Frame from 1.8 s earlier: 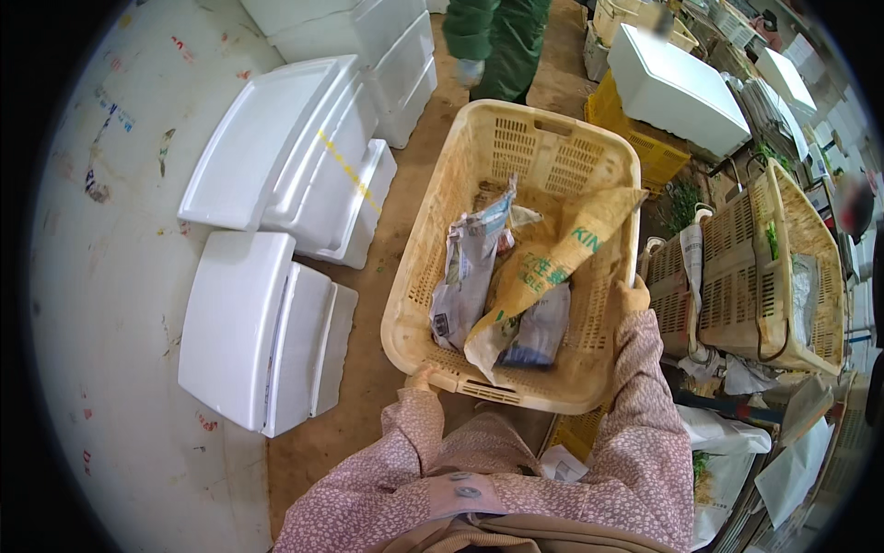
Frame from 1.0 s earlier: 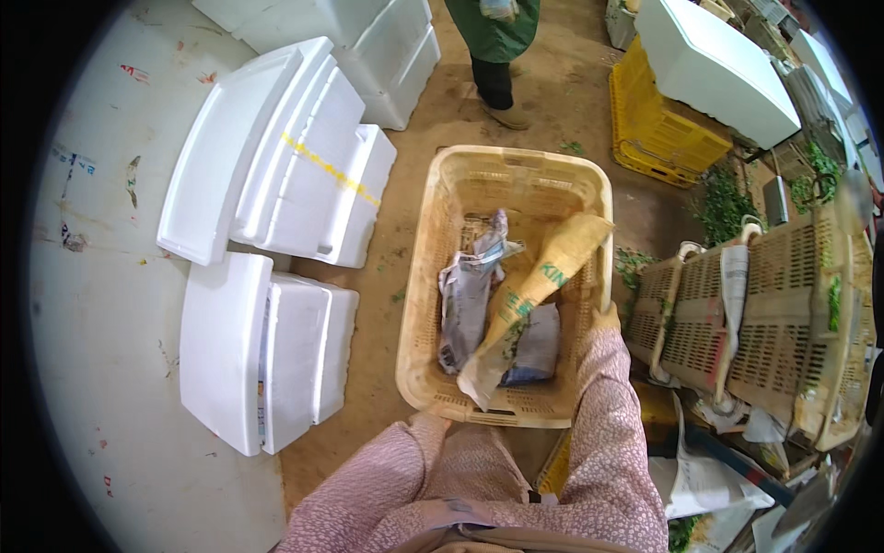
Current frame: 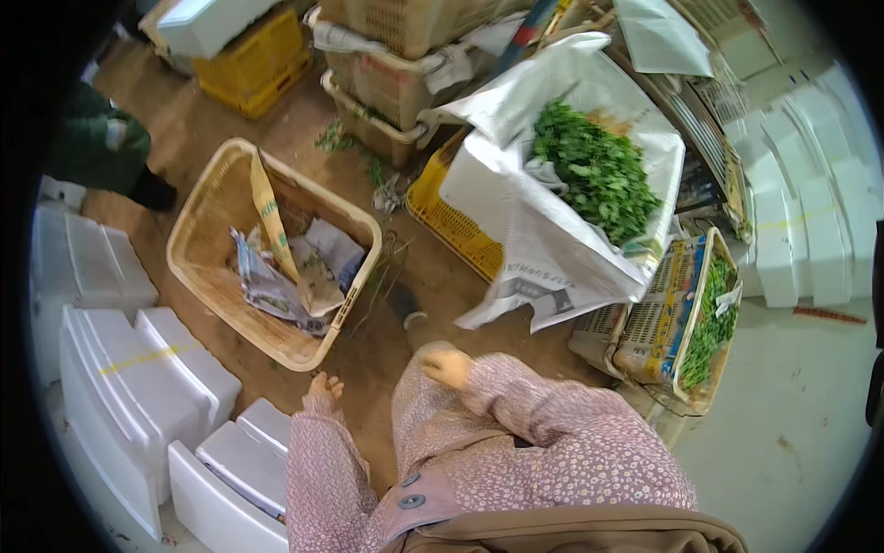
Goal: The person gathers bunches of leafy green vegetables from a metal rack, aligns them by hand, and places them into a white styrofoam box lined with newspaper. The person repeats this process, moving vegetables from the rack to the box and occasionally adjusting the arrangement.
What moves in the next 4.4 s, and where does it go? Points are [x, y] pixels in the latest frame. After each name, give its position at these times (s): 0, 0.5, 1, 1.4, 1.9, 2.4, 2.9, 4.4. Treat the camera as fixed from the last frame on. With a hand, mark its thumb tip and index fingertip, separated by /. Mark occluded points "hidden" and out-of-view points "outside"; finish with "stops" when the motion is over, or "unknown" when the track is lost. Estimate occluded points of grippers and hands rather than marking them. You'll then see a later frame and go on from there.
crumpled white paper strip: [727, 299] [727, 299] [727, 299] [727, 299] [732, 294] [715, 344] [678, 444] hidden
left hand: [319, 376]/[325, 376] [555, 307]/[563, 280] [484, 321]/[470, 305] [536, 279]/[524, 267] [616, 242]/[604, 233] [703, 273]/[698, 273] [701, 271]/[692, 273] [693, 291]/[696, 293]
right hand: [422, 372]/[418, 362] [557, 391]/[549, 377] [695, 339]/[693, 331] [734, 299]/[739, 313] [743, 299]/[742, 299] [716, 388]/[711, 384] [679, 452]/[669, 451] [709, 287]/[713, 294]

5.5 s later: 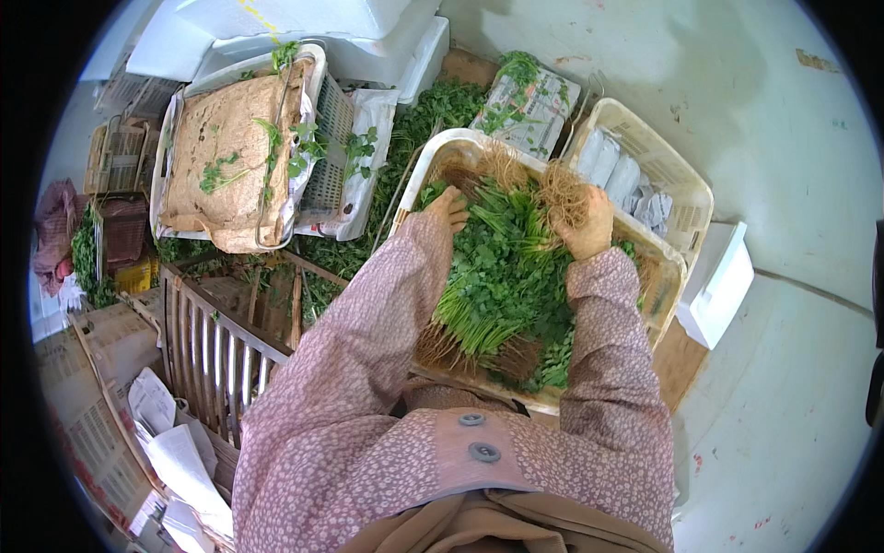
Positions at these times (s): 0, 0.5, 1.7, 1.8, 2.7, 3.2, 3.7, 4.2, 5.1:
large bunch of leafy greens with roots: [522, 228] [531, 216] [564, 235] [562, 237] [588, 255] [692, 294] [404, 523] [323, 431] [348, 419]
left hand: [457, 196]/[462, 197] [541, 173]/[546, 175] [541, 228]/[539, 190] [543, 228]/[542, 191] [495, 183]/[501, 181] [501, 318]/[512, 279] [355, 400]/[362, 341] [267, 457]/[273, 440] [321, 446]/[314, 453]
right hand: [553, 214]/[568, 189] [517, 205]/[548, 145] [565, 212]/[571, 181] [563, 210]/[570, 184] [595, 224]/[600, 219] [753, 297]/[744, 286] [449, 543]/[438, 535] [232, 414]/[244, 406] [284, 415]/[258, 387]

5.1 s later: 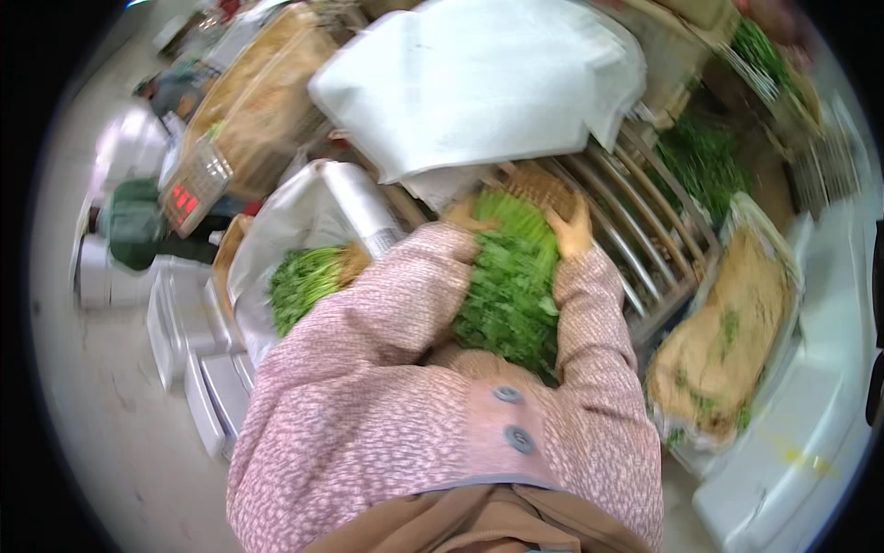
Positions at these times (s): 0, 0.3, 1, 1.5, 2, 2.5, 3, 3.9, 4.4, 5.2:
large bunch of leafy greens with roots: [514, 270] [553, 271] [533, 276] [514, 289] [525, 304] [579, 266] [506, 161] [585, 236] [562, 261] [555, 242]
left hand: [497, 223]/[479, 192] [526, 214]/[495, 198] [553, 241]/[534, 222] [508, 248]/[496, 237] [525, 275]/[534, 267] [425, 233]/[424, 211] [462, 240]/[516, 266] [547, 285]/[567, 277] [528, 272]/[496, 270] [502, 248]/[506, 215]
right hand: [548, 211]/[577, 191] [614, 250]/[631, 230] [557, 214]/[554, 210] [551, 225]/[554, 212] [512, 242]/[503, 230] [646, 215]/[643, 205] [498, 263]/[503, 257] [612, 305]/[607, 289] [632, 325]/[630, 331] [573, 288]/[630, 280]

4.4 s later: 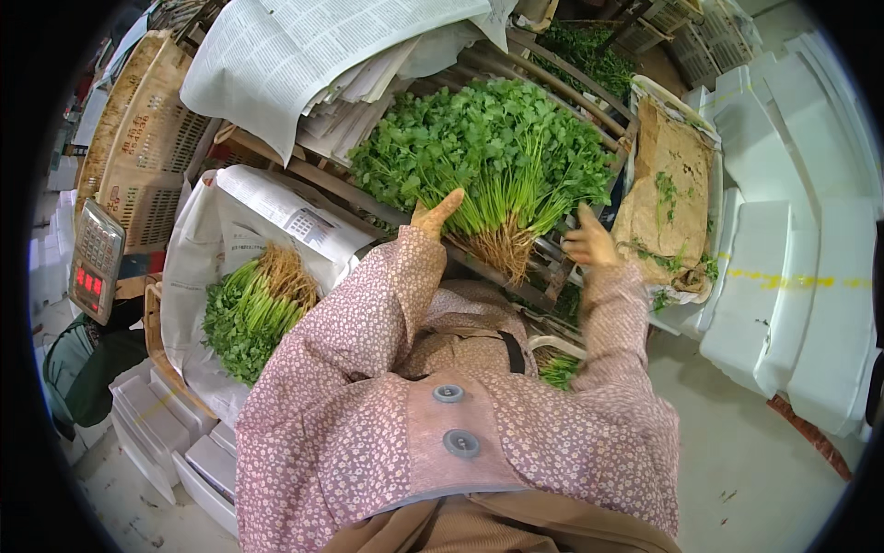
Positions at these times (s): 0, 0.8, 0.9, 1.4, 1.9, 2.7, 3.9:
large bunch of leafy greens with roots: [490, 173] [475, 158] [478, 137] [467, 147] [468, 137] [436, 134] [436, 134]
small bunch of leafy greens with roots: hidden hidden hidden hidden hidden [700, 67] [241, 305]
left hand: [464, 192]/[425, 211] [435, 170]/[425, 138] [534, 202]/[551, 165] [452, 190]/[492, 169] [526, 207]/[534, 196] [530, 202]/[542, 189] [255, 312]/[252, 300]
right hand: [584, 207]/[580, 217] [510, 196]/[561, 169] [504, 197]/[536, 167] [499, 202]/[545, 158] [506, 188]/[508, 158] [705, 99]/[704, 79] [287, 260]/[271, 274]

